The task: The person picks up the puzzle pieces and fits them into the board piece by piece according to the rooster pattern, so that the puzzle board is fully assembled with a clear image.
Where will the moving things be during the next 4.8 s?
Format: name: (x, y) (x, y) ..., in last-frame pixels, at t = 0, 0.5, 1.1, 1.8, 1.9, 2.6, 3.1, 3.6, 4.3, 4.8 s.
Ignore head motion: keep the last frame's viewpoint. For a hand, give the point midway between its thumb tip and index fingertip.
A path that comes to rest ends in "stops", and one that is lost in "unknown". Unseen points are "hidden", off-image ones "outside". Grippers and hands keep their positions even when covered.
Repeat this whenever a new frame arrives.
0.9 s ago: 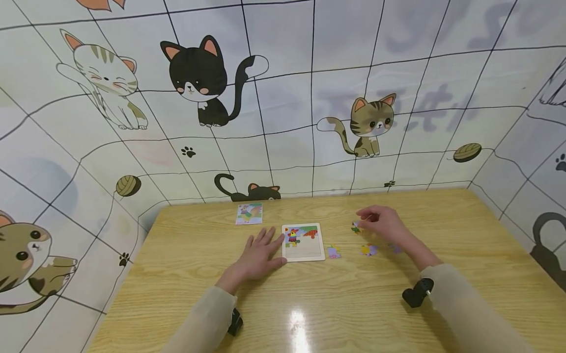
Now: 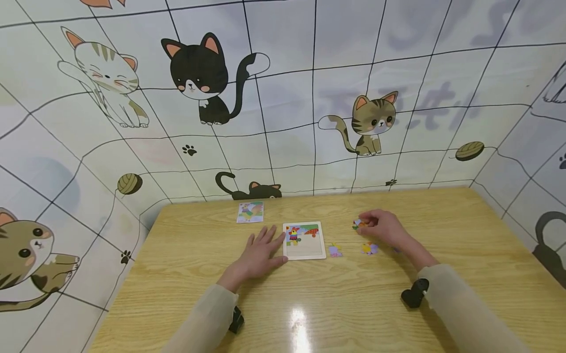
green and blue puzzle piece: (358, 226) (358, 225) (359, 223) (348, 222) (343, 222) (308, 235) (301, 237) stops
right hand: (363, 224) (363, 225) (363, 224) (354, 218) (349, 218) (313, 228) (307, 232) stops

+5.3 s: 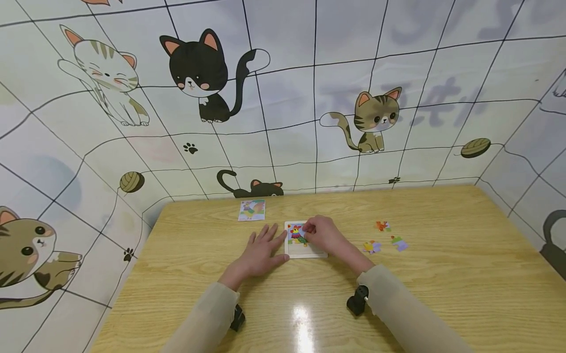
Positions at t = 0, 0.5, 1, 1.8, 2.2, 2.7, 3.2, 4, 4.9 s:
orange and red puzzle piece: (383, 226) (383, 226) (383, 226) (382, 226) (382, 225) (382, 225) (382, 226) (344, 227) (316, 234)
right hand: (308, 235) (315, 226) (364, 213) (391, 223) (389, 224) (389, 226) (389, 226) (351, 227) (324, 235)

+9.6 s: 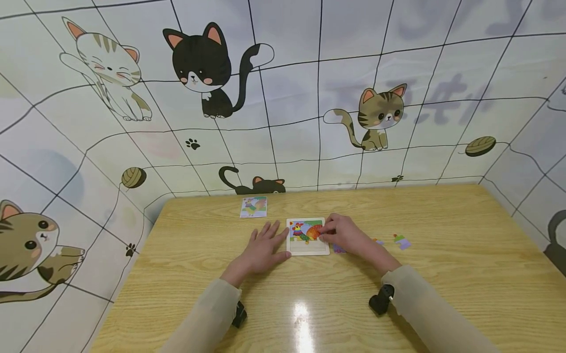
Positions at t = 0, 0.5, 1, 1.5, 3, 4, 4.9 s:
purple corner puzzle piece with yellow tab: (338, 249) (338, 249) (338, 249) (338, 249) (340, 244) (322, 241) (298, 244)
right hand: (323, 236) (322, 234) (321, 235) (339, 222) (342, 245) (326, 239) (302, 241)

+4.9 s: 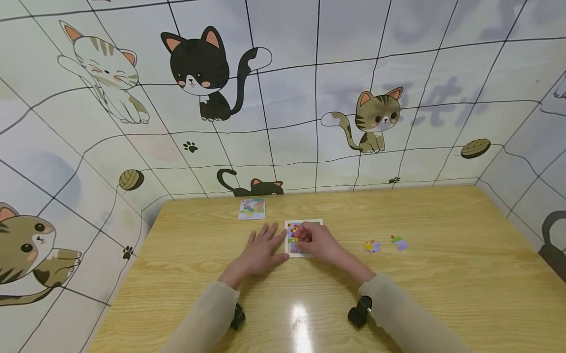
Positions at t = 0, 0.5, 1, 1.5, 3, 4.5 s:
right hand: (300, 243) (298, 244) (297, 244) (296, 245) (296, 246) (375, 237)

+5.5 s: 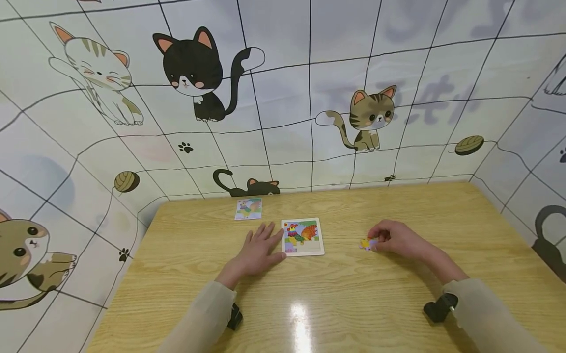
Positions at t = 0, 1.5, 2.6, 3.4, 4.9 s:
yellow and lavender puzzle piece: (368, 243) (307, 238) (302, 245) stops
right hand: (374, 243) (316, 239) (309, 243) (308, 244) (305, 247)

